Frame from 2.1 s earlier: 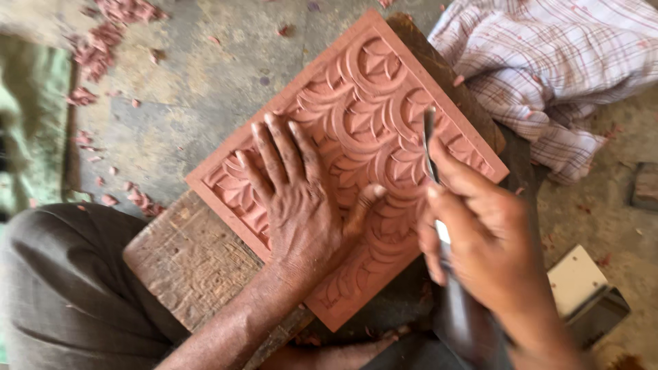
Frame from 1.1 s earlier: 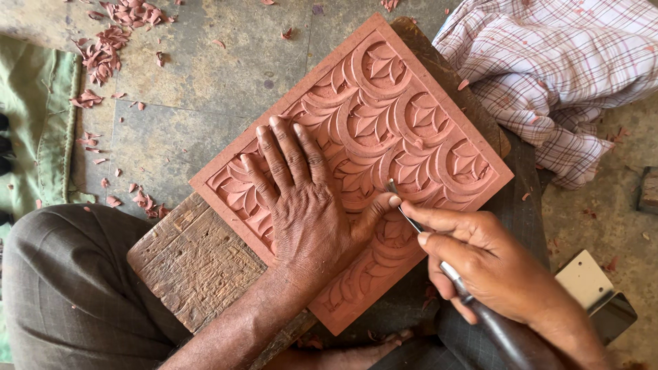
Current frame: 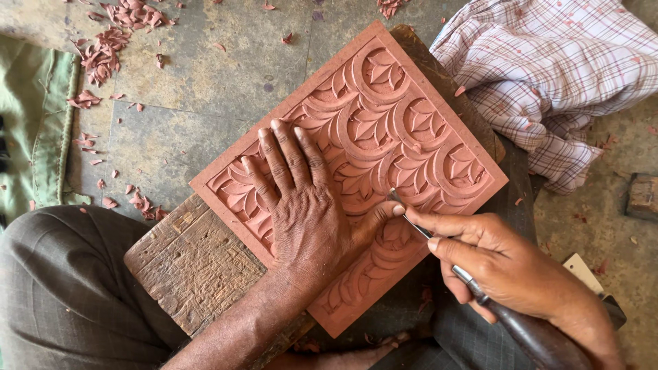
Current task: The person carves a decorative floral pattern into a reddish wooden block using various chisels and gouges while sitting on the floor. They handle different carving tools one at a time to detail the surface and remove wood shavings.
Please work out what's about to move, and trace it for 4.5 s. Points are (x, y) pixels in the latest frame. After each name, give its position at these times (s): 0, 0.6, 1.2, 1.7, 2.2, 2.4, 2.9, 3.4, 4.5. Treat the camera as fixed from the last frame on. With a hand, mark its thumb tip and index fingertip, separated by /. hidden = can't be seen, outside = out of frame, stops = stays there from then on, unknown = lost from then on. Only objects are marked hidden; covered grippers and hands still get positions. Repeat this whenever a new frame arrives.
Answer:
dark-handled carving gouge: (478, 292) (465, 299) (449, 299) (421, 246) (458, 301) (461, 295) (415, 292) (441, 263) (409, 288)
left hand: (399, 208)/(293, 132) (395, 203)/(296, 132) (390, 197)/(296, 133) (360, 181)/(293, 129) (401, 212)/(280, 121) (397, 204)/(281, 121) (390, 191)/(283, 118) (370, 176)/(284, 115) (392, 185)/(290, 115)
right hand: (435, 247)/(404, 214) (425, 249)/(402, 214) (415, 246)/(394, 208) (426, 202)/(430, 156) (422, 251)/(401, 214) (427, 246)/(401, 212) (403, 240)/(392, 201) (441, 213)/(449, 167) (400, 239)/(395, 195)

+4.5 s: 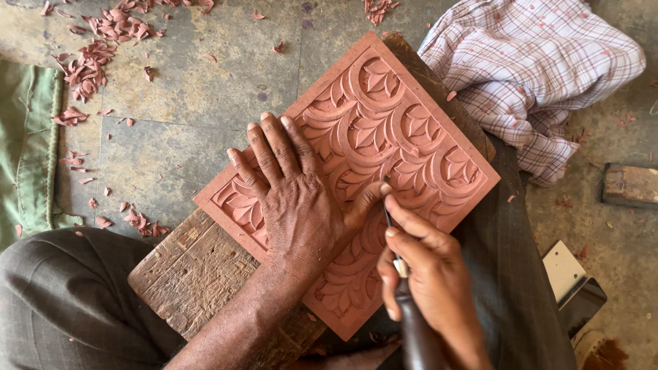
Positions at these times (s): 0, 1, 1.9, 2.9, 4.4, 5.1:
reddish carved wooden block: (350, 186) (350, 190) (352, 191) (379, 194) (373, 196) (374, 196)
dark-handled carving gouge: (403, 282) (444, 284) (377, 271) (416, 311) (434, 278) (392, 267)
weathered wooden work board: (263, 239) (263, 239) (263, 239) (318, 282) (323, 269) (323, 269)
left hand: (382, 185)/(280, 122) (392, 201)/(282, 121) (380, 180)/(282, 119) (262, 280)/(206, 258) (405, 186)/(306, 107) (400, 174)/(304, 106)
right hand: (392, 235)/(384, 195) (415, 239)/(390, 207) (380, 223)/(380, 184) (418, 271)/(424, 221) (419, 232)/(401, 196) (397, 219)/(396, 179)

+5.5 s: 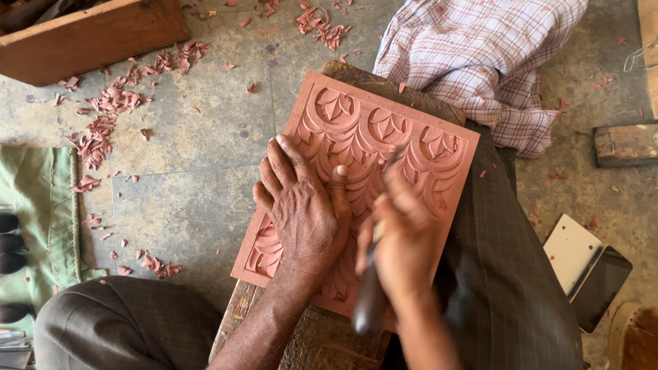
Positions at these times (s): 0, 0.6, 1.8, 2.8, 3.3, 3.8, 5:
dark-handled carving gouge: (375, 247) (425, 270) (368, 250) (408, 265) (392, 258) (359, 237) (355, 190)
left hand: (341, 168)/(279, 139) (383, 194)/(278, 134) (375, 175)/(271, 131) (380, 192)/(268, 130) (377, 184)/(268, 130) (378, 170)/(265, 128) (334, 162)/(272, 121)
right hand: (387, 199)/(389, 165) (403, 231)/(386, 197) (369, 205)/(370, 173) (394, 223)/(383, 194) (384, 216)/(380, 189) (368, 200)/(373, 167) (368, 163)/(371, 158)

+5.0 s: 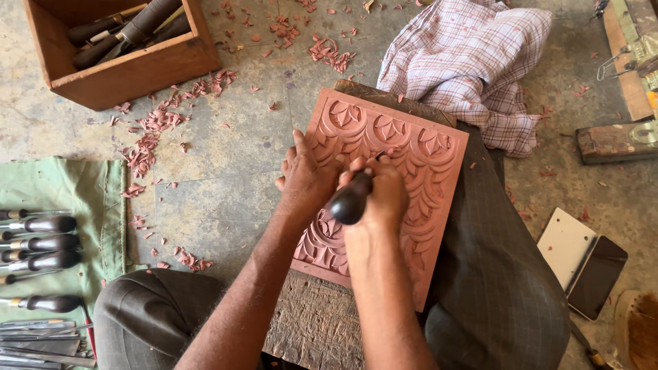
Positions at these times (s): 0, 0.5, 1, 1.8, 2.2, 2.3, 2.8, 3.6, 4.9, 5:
dark-handled carving gouge: (362, 185) (381, 244) (396, 230) (403, 213) (376, 237) (377, 234) (377, 222) (404, 259) (522, 312) (564, 355)
left hand: (343, 164)/(290, 132) (376, 181)/(290, 136) (380, 175)/(287, 135) (350, 174)/(289, 136) (380, 180)/(288, 135) (380, 178)/(289, 135) (376, 175)/(288, 138) (358, 273)/(362, 256) (286, 332)/(304, 318) (279, 354)/(293, 340)
right hand: (372, 161)/(374, 158) (385, 201)/(388, 176) (392, 191)/(384, 176) (420, 176)/(415, 171) (381, 195)/(376, 173) (381, 194)/(373, 173) (383, 185)/(382, 170) (407, 215)/(423, 187) (541, 283)/(572, 260) (566, 319)/(589, 300)

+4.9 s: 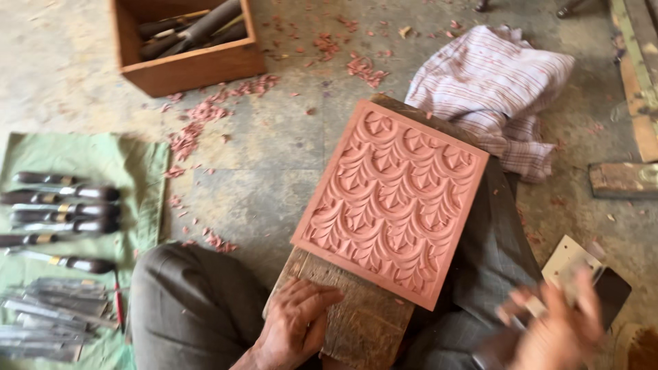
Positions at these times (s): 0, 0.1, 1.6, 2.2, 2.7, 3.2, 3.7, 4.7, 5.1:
reddish carved wooden block: (391, 202) (391, 202) (391, 202) (391, 202) (391, 202) (387, 209) (377, 201) stops
dark-handled carving gouge: (529, 313) (563, 358) outside outside outside (501, 326) (451, 229) (416, 191) (453, 227)
weathered wooden work board: (356, 265) (357, 267) (369, 243) (359, 245) (338, 266) stops
left hand: (318, 307)/(337, 295) (308, 326)/(324, 314) outside/(391, 358) outside/(403, 361) (364, 303)/(370, 289) (386, 211)/(307, 168) (386, 190)/(306, 157) stops
right hand: (550, 287)/(579, 270) (568, 325)/(590, 310) (585, 360)/(584, 345) outside/(598, 354) outside/(610, 367) (494, 289)/(488, 258) (410, 209)/(392, 191) (397, 171)/(390, 147) (408, 209)/(394, 197)

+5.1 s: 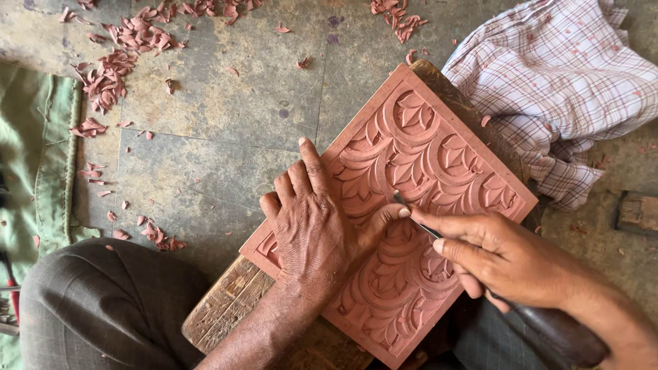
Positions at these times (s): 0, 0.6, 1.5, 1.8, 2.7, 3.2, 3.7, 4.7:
dark-handled carving gouge: (493, 288) (480, 284) (505, 286) (495, 284) (486, 290) (477, 280) (440, 259) (417, 288)
left hand: (409, 218)/(297, 145) (398, 208)/(299, 144) (405, 215)/(300, 144) (403, 211)/(301, 145) (403, 213)/(301, 146) (398, 202)/(301, 145) (386, 204)/(306, 147) (385, 191)/(327, 171)
right hand: (435, 245)/(412, 212) (427, 240)/(402, 203) (440, 242)/(413, 209) (435, 238)/(405, 204) (433, 246)/(405, 207) (425, 235)/(399, 200) (421, 209)/(412, 166) (394, 232)/(387, 190)

